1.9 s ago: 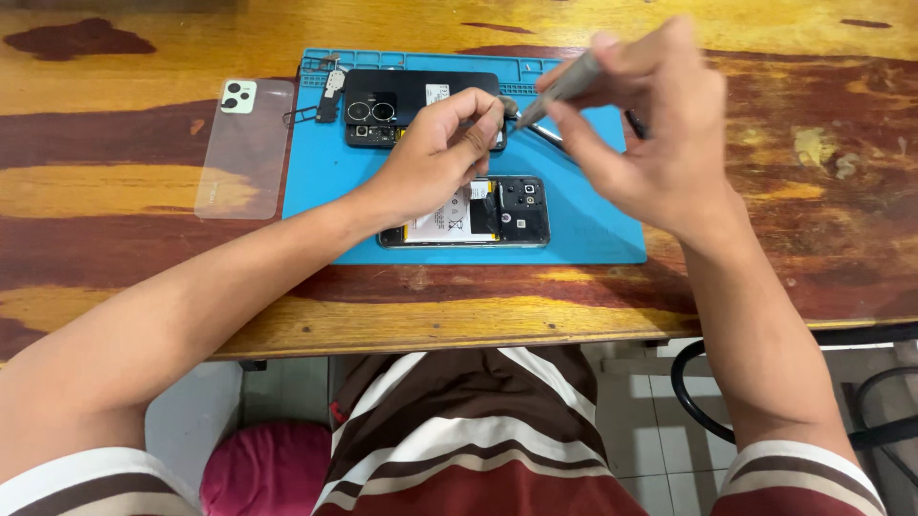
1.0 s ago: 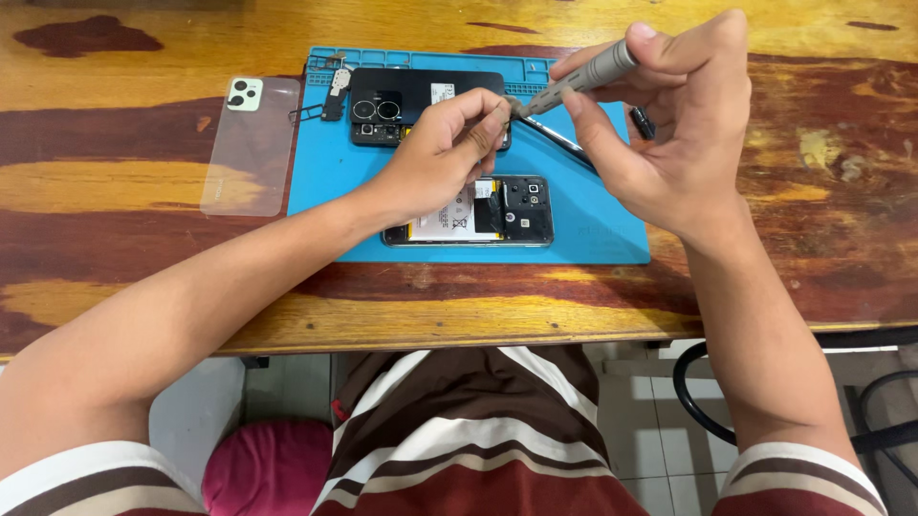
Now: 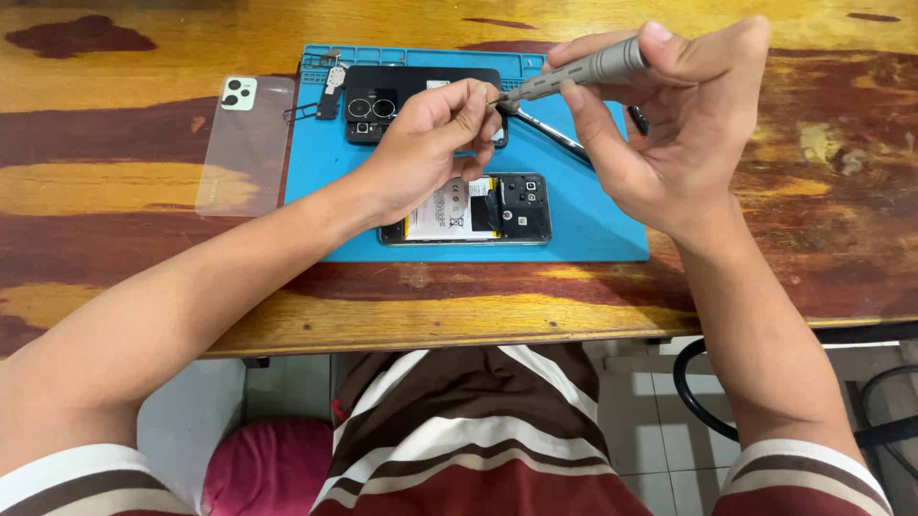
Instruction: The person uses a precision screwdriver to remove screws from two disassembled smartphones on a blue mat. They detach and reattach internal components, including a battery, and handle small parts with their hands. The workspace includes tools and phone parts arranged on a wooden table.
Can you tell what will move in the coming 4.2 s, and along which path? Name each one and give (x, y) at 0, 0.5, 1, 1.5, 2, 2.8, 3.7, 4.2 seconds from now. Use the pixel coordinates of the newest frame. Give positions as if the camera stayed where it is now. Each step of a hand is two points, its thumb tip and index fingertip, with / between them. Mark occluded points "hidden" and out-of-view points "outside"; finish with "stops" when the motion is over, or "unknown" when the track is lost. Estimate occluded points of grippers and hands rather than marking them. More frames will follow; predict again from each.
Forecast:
grey precision screwdriver: (574, 73) (574, 73) (573, 76) (527, 75) (410, 105) (433, 116) (444, 108) (440, 111)
left hand: (484, 91)/(493, 124) (485, 95)/(499, 124) (487, 98)/(498, 130) (433, 114)/(432, 141) (368, 211)/(385, 183) (371, 199)/(374, 187) (383, 125)/(393, 150) (386, 127)/(391, 152)
right hand: (577, 83)/(655, 60) (574, 84)/(650, 58) (574, 84)/(652, 58) (522, 90)/(600, 55) (417, 122)/(452, 74) (437, 127)/(458, 86) (450, 128)/(497, 86) (449, 135)/(494, 89)

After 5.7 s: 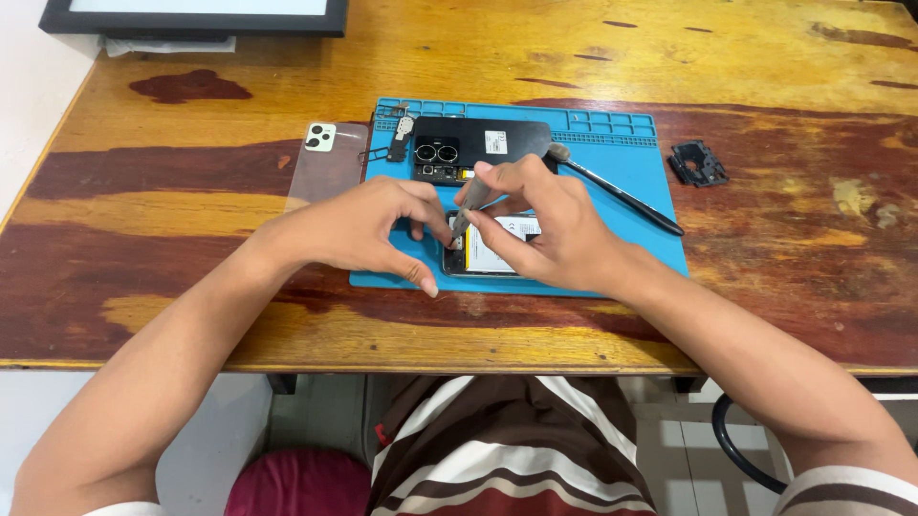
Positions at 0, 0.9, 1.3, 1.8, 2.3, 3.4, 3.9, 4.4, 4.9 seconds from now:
grey precision screwdriver: (469, 205) (455, 224) (450, 229) (436, 230) (447, 223) (450, 214) (446, 217) (450, 222) (459, 221)
left hand: (430, 298)/(450, 250) (431, 297)/(448, 249) (430, 296)/(444, 250) (430, 297)/(438, 247) (400, 217)/(421, 205) (412, 184)/(394, 179) (403, 180)/(400, 175) (422, 177)/(410, 181) (433, 165)/(429, 194)
right hand: (479, 221)/(478, 169) (467, 236)/(459, 200) (464, 244)/(447, 213) (456, 246)/(433, 228) (456, 234)/(443, 202) (457, 232)/(448, 193) (450, 234)/(452, 202) (446, 242)/(462, 209) (447, 239)/(462, 199)

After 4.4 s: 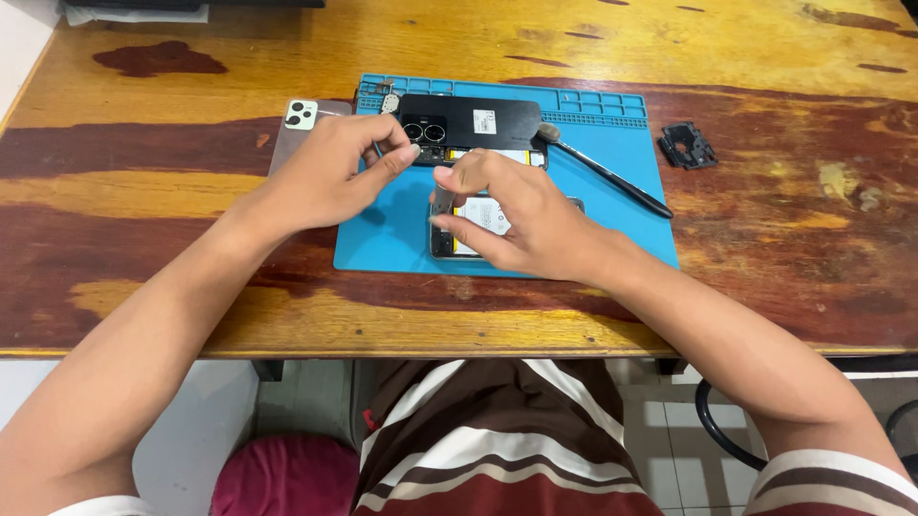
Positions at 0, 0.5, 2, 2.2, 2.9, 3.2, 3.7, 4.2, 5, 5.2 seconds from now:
grey precision screwdriver: (443, 202) (452, 201) (506, 142) (550, 112) (605, 143) (603, 155) (601, 161) (597, 164) (591, 185) (590, 185)
left hand: (414, 155)/(401, 160) (426, 143)/(420, 173) (442, 141)/(436, 172) (467, 142)/(463, 167) (544, 234)/(562, 212) (541, 249)/(562, 229) (543, 250)/(565, 225) (545, 249)/(564, 221) (540, 246)/(561, 205) (540, 204)/(571, 169)
right hand: (439, 223)/(456, 188) (440, 221)/(457, 178) (490, 156)/(555, 104) (546, 137)/(616, 95) (596, 157)/(628, 113) (594, 179)/(618, 129) (591, 182)/(606, 133) (591, 185)/(614, 151) (600, 176)/(611, 165) (601, 172)/(619, 161)

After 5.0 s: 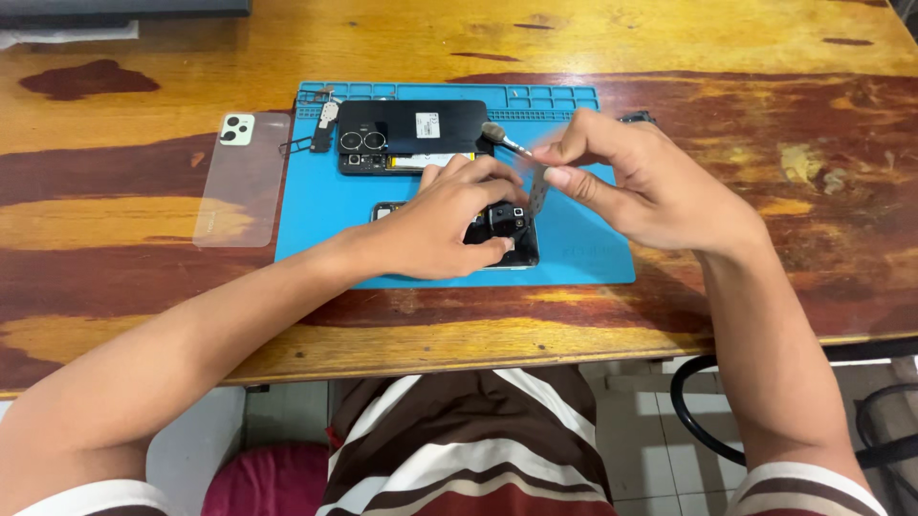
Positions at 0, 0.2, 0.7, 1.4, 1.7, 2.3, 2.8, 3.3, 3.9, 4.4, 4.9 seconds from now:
grey precision screwdriver: (538, 191) (540, 189) (537, 169) (534, 174) (534, 171) (536, 159) (535, 158) (533, 161) (557, 113) (516, 202) (480, 283)
opened phone with black board cover and white battery: (468, 234) (468, 234) (468, 234) (468, 234) (468, 234) (468, 234) (468, 234) (468, 234) (456, 246) (431, 271) (425, 255)
left hand: (500, 251)/(521, 206) (492, 210)/(522, 171) (410, 144)/(430, 123) (383, 163)/(387, 153) (381, 165)/(385, 157) (389, 168)/(407, 140) (421, 277)/(414, 249) (444, 282)/(486, 230) (476, 278)/(415, 160) (409, 233)/(461, 222) (391, 247)/(393, 210)
right hand: (546, 180)/(557, 168) (550, 175)/(568, 162) (538, 200)/(555, 160) (547, 193)/(562, 161) (541, 189)/(551, 151) (546, 175)/(560, 139) (536, 180)/(556, 128) (519, 179)/(538, 128) (560, 138)/(545, 78) (423, 406)/(371, 353) (454, 332)/(482, 275)

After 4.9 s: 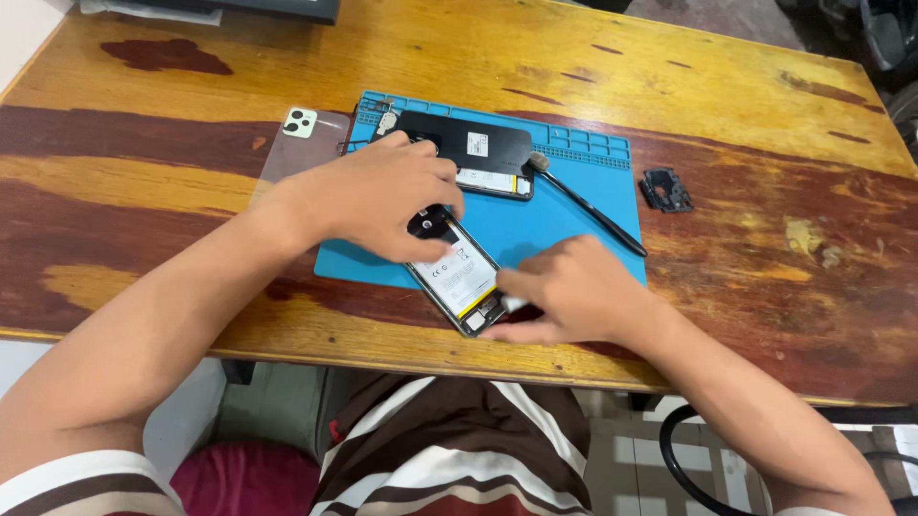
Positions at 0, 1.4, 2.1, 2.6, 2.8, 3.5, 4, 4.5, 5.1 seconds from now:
grey precision screwdriver: (515, 300) (531, 248) (534, 243) (530, 237) (530, 239) (530, 239) (532, 242) (531, 246) (538, 222)
opened phone with black board cover and white battery: (453, 269) (464, 245) (458, 243) (459, 241) (460, 242) (458, 242) (458, 241) (456, 241) (460, 248)
left hand: (434, 255)/(439, 222) (449, 230)/(456, 213) (418, 245)/(465, 208) (420, 243)/(452, 195) (421, 245)/(455, 198) (405, 242)/(432, 172) (405, 242)/(402, 194) (425, 202)/(414, 182) (424, 157)/(430, 121)
right hand: (486, 341)/(516, 293) (503, 301)/(513, 213) (497, 296)/(517, 212) (501, 294)/(514, 214) (500, 296)/(515, 214) (502, 296)/(515, 215) (502, 296)/(518, 214) (500, 297)/(514, 212) (503, 264)/(516, 206)

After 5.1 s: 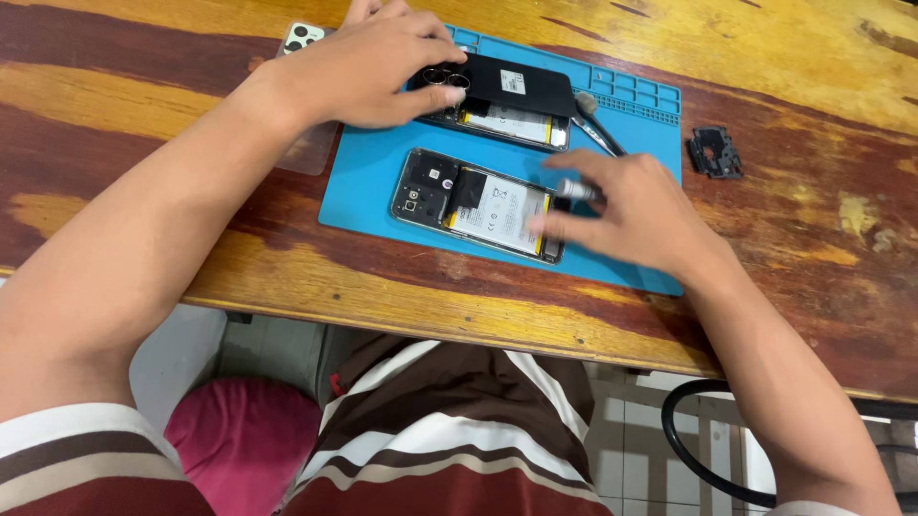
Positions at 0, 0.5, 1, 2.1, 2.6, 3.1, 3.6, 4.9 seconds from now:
grey precision screwdriver: (577, 189) (575, 160) (572, 157) (622, 189) (621, 207) (615, 212) (611, 215) (609, 220)
opened phone with exposed circuit board and white battery: (496, 122) (496, 122) (497, 121) (522, 125) (522, 156) (513, 166) (506, 179) (506, 183)
black phone back cover with white sticker: (499, 85) (496, 76) (502, 69) (492, 57) stops
left hand: (450, 99)/(459, 56) (435, 92)/(501, 90) (458, 115)/(469, 87) (469, 162)/(469, 109) (474, 202)/(503, 144) (464, 214)/(479, 149) (453, 232)/(463, 165) (447, 232)/(443, 171)
right hand: (531, 234)/(551, 167) (548, 173)/(559, 140) (539, 167)/(575, 133) (562, 189)/(584, 119) (561, 208)/(575, 143) (560, 215)/(568, 151) (556, 226)/(559, 159) (556, 228)/(559, 164)

